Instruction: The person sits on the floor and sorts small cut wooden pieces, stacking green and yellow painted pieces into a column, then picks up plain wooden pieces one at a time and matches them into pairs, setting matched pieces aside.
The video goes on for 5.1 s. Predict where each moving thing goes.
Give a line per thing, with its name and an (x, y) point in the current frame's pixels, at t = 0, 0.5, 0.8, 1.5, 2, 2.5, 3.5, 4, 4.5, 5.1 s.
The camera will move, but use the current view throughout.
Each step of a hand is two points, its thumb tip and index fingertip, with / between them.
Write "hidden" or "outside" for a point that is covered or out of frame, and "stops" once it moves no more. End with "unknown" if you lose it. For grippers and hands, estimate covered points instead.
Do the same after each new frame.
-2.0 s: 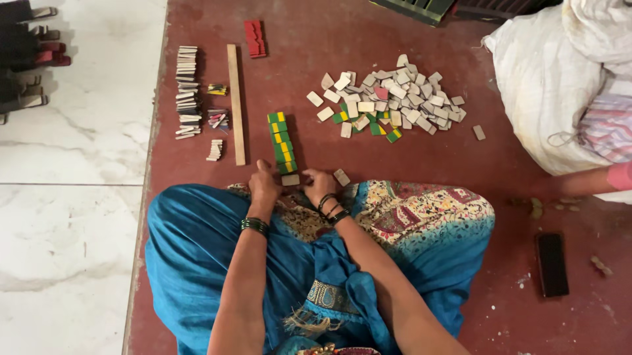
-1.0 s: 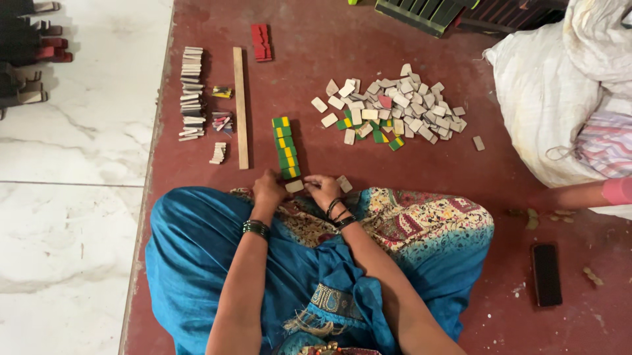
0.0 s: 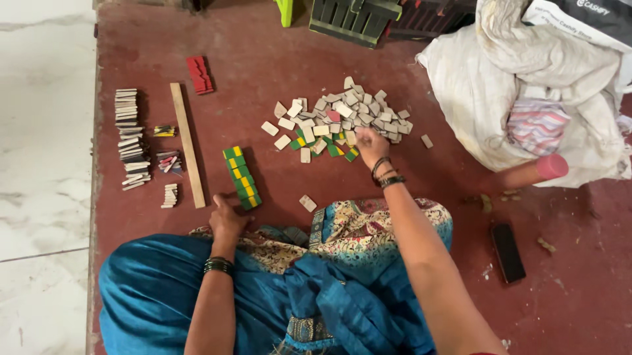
green and yellow piece with plain back: (308, 203) (308, 203) (308, 203) (308, 203) (308, 203) (308, 203) (308, 203) (308, 203) (339, 260) (326, 257)
green and yellow piece with plain back: (305, 155) (305, 155) (305, 155) (305, 155) (305, 155) (305, 155) (305, 155) (305, 155) (305, 155) (301, 235)
green and yellow piece: hidden hidden hidden hidden hidden hidden (336, 190) (336, 190) (336, 190) (341, 204)
left hand: (253, 217)/(223, 197) (283, 204)/(253, 179) (285, 203)/(253, 176) (263, 176)/(238, 154) (259, 178)/(232, 156) (270, 184)/(243, 160) (375, 263)/(376, 248) (370, 349)/(364, 339) (336, 303)/(326, 304) (322, 253)/(318, 245)
right hand: (352, 133)/(353, 124) (344, 158)/(346, 144) (339, 150)/(324, 135) (309, 130)/(299, 120) (314, 140)/(302, 120) (355, 127)/(352, 113) (384, 194)/(383, 179) (373, 286)/(368, 275) (333, 266)/(338, 256) (362, 217)/(353, 210)

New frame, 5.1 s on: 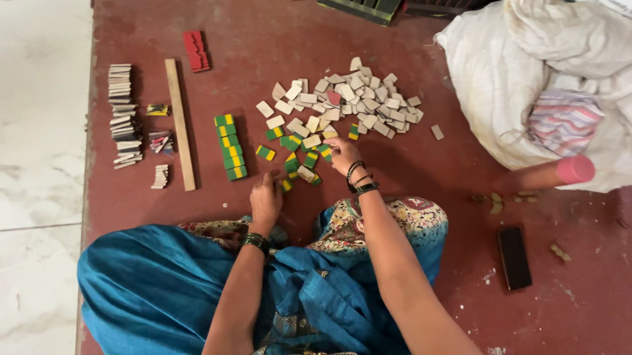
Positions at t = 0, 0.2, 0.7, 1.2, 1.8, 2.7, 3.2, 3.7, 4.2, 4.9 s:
green and yellow piece with plain back: (285, 184) (300, 191) (258, 198) (238, 192) (245, 177) (239, 172) stops
green and yellow piece with plain back: (275, 176) (288, 188) hidden hidden hidden hidden hidden hidden hidden hidden
green and yellow piece: (325, 152) (316, 151) (290, 175) (260, 183) (247, 165) (235, 161) stops
green and yellow piece: (266, 153) (266, 153) (266, 153) (266, 153) (266, 153) (267, 150) (257, 151) (247, 151) (241, 139) (247, 133)
left hand: (280, 179)/(277, 170) (293, 185)/(291, 175) (253, 198)/(248, 185) (250, 193)/(231, 177) (242, 181)/(228, 165) (243, 166)/(222, 168) (212, 156)/(198, 144) (209, 154)/(207, 144) (194, 139)/(202, 126) (193, 142)/(195, 128)
right hand: (331, 147)/(322, 139) (323, 149)/(314, 141) (293, 180)/(288, 168) (260, 183)/(257, 170) (257, 171)/(252, 153) (267, 157)/(267, 146) (258, 147)/(255, 142) (247, 146)/(248, 141) (238, 134)/(241, 130) (246, 132)/(244, 123)

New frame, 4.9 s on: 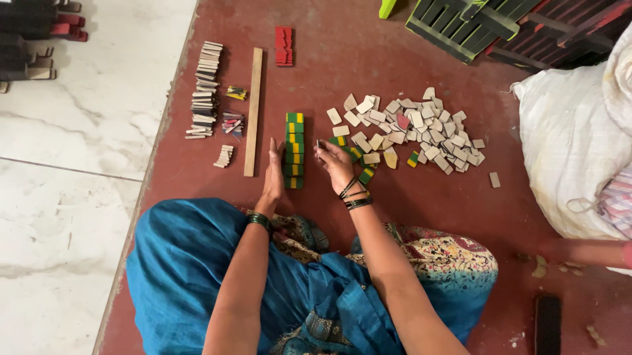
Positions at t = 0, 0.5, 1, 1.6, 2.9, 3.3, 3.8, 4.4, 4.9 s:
green and yellow piece: (318, 148) (306, 158) (309, 148) (308, 151) (306, 138) (328, 149) (355, 163) (303, 128) (289, 120)
left hand: (273, 146)/(271, 130) (278, 146)/(271, 130) (280, 142)/(270, 126) (278, 142)/(268, 125) (270, 142)/(263, 122) (263, 143)/(258, 124) (255, 149)/(256, 138) (224, 142)/(244, 133) unknown
right hand: (317, 147)/(315, 137) (303, 151)/(304, 146) (306, 142)/(307, 138) (306, 143)/(306, 139) (308, 141)/(304, 115) (335, 142)/(329, 129) (351, 161)/(353, 153) (305, 120)/(301, 115) (290, 112)/(290, 107)

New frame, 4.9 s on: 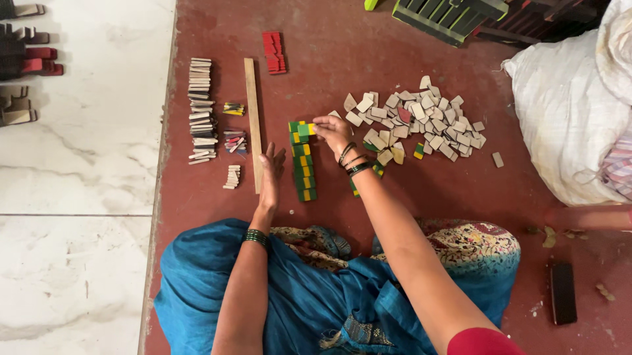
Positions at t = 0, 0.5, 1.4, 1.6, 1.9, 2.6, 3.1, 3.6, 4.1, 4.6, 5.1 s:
green and yellow piece: (347, 142) (347, 142) (347, 142) (347, 142) (341, 142) (298, 119) (296, 125) stops
right hand: (310, 122)/(309, 116) (309, 124)/(305, 120) (331, 128)/(328, 123) (354, 147)/(355, 142) (336, 145)/(348, 136) (286, 121)/(299, 111) (291, 112)/(284, 112) (293, 118)/(286, 115) (351, 147)/(346, 143) (380, 182)/(377, 178) (357, 196)/(373, 186)

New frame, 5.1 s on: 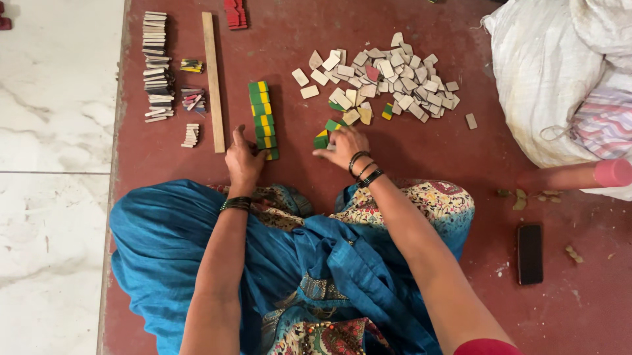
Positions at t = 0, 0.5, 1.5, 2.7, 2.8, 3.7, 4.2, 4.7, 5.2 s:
green and yellow piece: (321, 142) (305, 151) (270, 153) hidden hidden hidden hidden hidden hidden
green and yellow piece: (334, 126) (334, 126) hidden (269, 153) (269, 153) (269, 153) hidden hidden hidden
green and yellow piece: hidden hidden hidden (341, 136) (341, 136) (287, 150) (270, 153) stops
green and yellow piece with plain back: hidden hidden hidden (340, 125) (340, 125) (340, 125) (340, 125) (339, 125) (332, 115)
left hand: (268, 151)/(244, 124) (265, 156)/(239, 129) (271, 160)/(247, 142) (273, 160)/(246, 139) (272, 160)/(247, 139) (274, 163)/(247, 136) (275, 159)/(245, 133) (274, 162)/(247, 135) (250, 132)/(236, 118)
right hand: (317, 154)/(334, 144) (302, 158)/(305, 145) (309, 134)/(314, 121) (281, 152)/(279, 136) (292, 141)/(294, 132) (292, 155)/(296, 135) (277, 156)/(281, 139) (346, 134)/(334, 112) (325, 116)/(330, 105)

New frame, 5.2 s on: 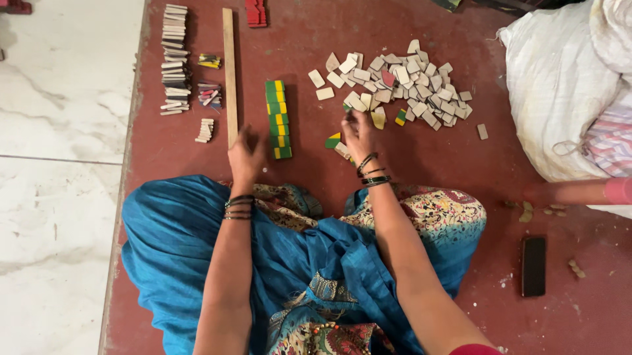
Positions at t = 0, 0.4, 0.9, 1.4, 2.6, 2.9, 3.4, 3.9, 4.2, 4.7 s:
green and yellow piece with plain back: (350, 118) (299, 145) (293, 146) (298, 130) (285, 92) (281, 83) (306, 110) (309, 152) (308, 152) (302, 147)
left hand: (266, 131)/(252, 116) (241, 134)/(250, 126) (254, 136)/(259, 131) (242, 125)/(247, 114) (236, 97)/(248, 84) (245, 95)/(252, 84) (236, 93)/(250, 81) (270, 133)/(255, 115) (258, 154)/(252, 143) (260, 143)/(255, 137)
right hand: (342, 119)/(347, 108) (298, 140)/(296, 140) (289, 143)/(292, 138) (300, 127)/(301, 124) (286, 89)/(288, 78) (278, 84)/(280, 74) (308, 108)/(308, 98) (312, 150)/(310, 139) (308, 163)/(309, 143) (308, 159)/(310, 146)

